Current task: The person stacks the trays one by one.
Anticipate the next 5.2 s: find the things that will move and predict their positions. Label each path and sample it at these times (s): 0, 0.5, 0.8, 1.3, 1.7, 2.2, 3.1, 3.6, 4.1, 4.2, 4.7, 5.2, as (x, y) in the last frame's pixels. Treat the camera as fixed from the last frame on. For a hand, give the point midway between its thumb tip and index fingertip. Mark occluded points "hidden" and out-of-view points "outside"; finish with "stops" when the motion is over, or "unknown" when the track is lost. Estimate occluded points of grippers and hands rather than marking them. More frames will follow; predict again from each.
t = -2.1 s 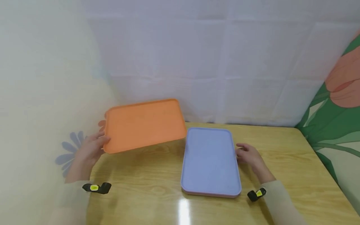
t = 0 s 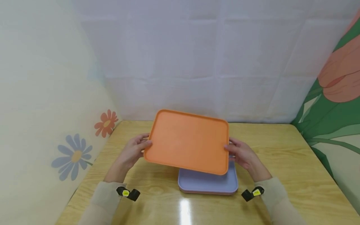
orange tray: (189, 141) (194, 137) (194, 134) (194, 131) (194, 129) (200, 143) (206, 153) (206, 154) (208, 153) (208, 153) (208, 151) hidden
left hand: (142, 137) (142, 133) (159, 141) (163, 139) (159, 135) (160, 137) (168, 141) (169, 142) (171, 142) stops
right hand: (212, 141) (215, 142) (213, 143) (210, 144) (210, 144) (218, 142) stops

